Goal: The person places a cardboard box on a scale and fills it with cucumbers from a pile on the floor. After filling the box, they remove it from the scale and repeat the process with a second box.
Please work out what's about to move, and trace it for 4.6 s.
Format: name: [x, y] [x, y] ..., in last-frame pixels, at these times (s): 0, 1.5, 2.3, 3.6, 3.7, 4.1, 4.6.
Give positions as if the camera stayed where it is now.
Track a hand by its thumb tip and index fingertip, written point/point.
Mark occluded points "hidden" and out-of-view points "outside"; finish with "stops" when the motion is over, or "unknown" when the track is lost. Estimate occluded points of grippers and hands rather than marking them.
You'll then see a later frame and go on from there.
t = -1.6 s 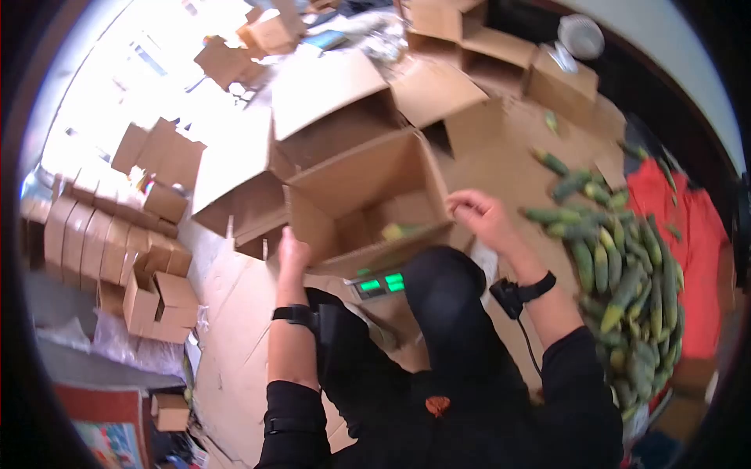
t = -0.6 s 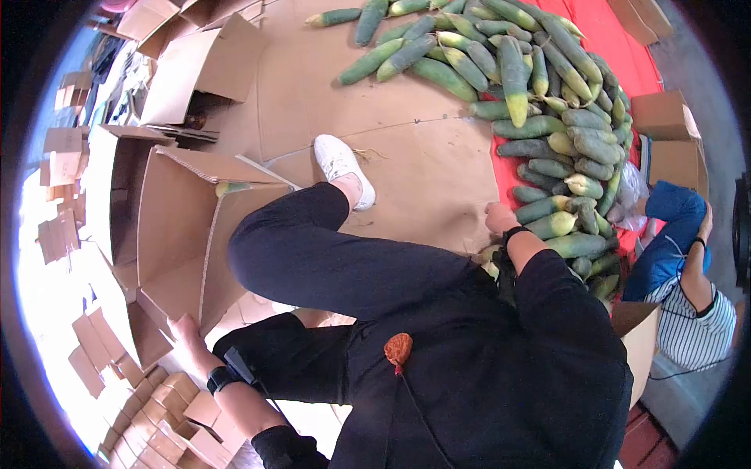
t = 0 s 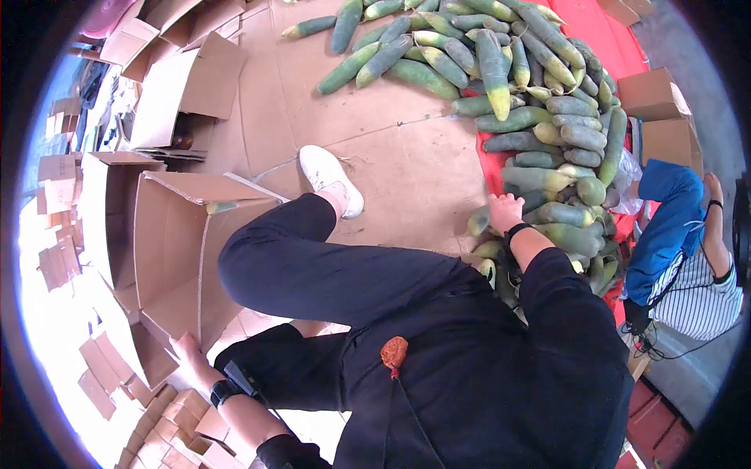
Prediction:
open cardboard box: [197, 249] [187, 256] [194, 248] [195, 249] [193, 248] [187, 252] [185, 262]
green cucumber with pale tip: [526, 203] [393, 141] hidden [215, 225] stops
gray-green cucumber: hidden hidden [487, 198] [493, 180] [483, 180] [382, 156] [112, 293]
right hand: [498, 212]/[499, 206] [403, 169]/[393, 132] [192, 301]/[189, 302] [487, 175]/[486, 182] [476, 175]/[478, 181] [397, 162]/[402, 148] [173, 246]/[155, 226]

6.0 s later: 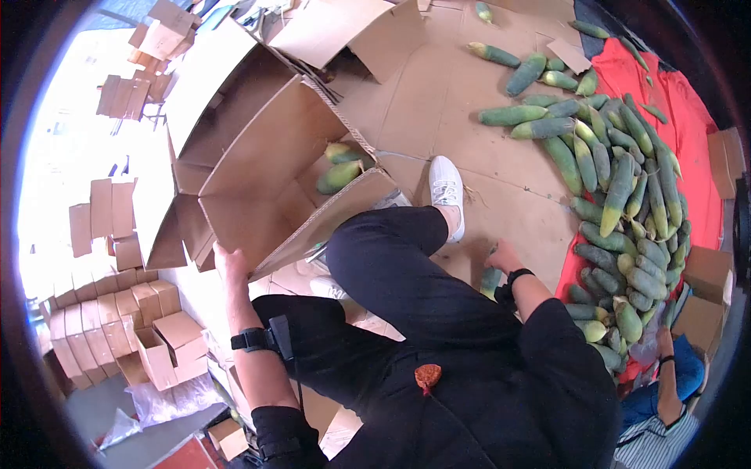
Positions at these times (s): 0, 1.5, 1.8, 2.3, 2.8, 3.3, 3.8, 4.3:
gray-green cucumber: [492, 276] [321, 189] stops
fat green cucumber: hidden [606, 361] [606, 361] [606, 361] [593, 329] [585, 301] [551, 164] [288, 193]
right hand: [488, 267]/[496, 248] [405, 160]/[400, 151] [531, 231]/[530, 224] [555, 329]/[558, 323] [556, 325]/[558, 318] [584, 304]/[582, 289] [595, 180]/[610, 140] [295, 168]/[293, 148]

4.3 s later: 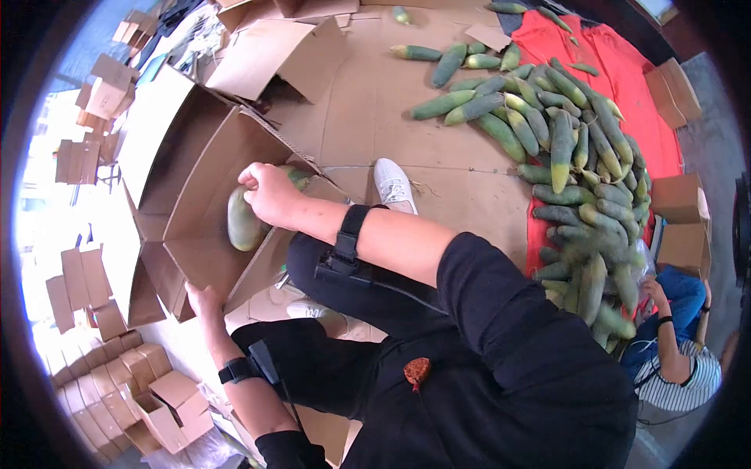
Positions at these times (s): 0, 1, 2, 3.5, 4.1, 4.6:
fat green cucumber: [244, 218] [257, 238] stops
dark blunt cucumber: hidden [474, 188] [446, 170] [247, 220] stops
long green cucumber: hidden [486, 214] [486, 214] [486, 214] [481, 215] [416, 153]
right hand: [244, 189]/[239, 172] [474, 227]/[488, 216] [441, 176]/[441, 180] [472, 197]/[476, 192] [475, 222]/[479, 220] [418, 167]/[423, 146]

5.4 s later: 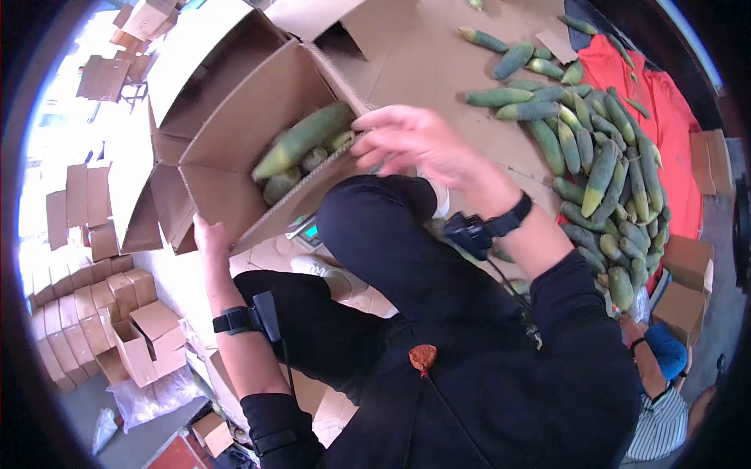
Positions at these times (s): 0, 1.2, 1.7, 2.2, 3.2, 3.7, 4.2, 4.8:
green cucumber with yellow tip: hidden [516, 217] [467, 56] [243, 161] stops
curved green cucumber: [453, 239] [453, 239] hidden hidden [476, 231] [483, 119] [262, 165] [262, 165]
left hand: [215, 223]/[207, 214] [215, 223]/[205, 214] [213, 222]/[206, 216] [211, 223]/[205, 216] [216, 216]/[202, 213] [215, 214]/[195, 210] stops
right hand: [379, 134]/[366, 126] [510, 222]/[517, 204] [511, 69]/[519, 28] [427, 119]/[428, 104] [467, 245]/[471, 224] [478, 138]/[486, 96] [284, 113]/[263, 80] [434, 137]/[433, 126]

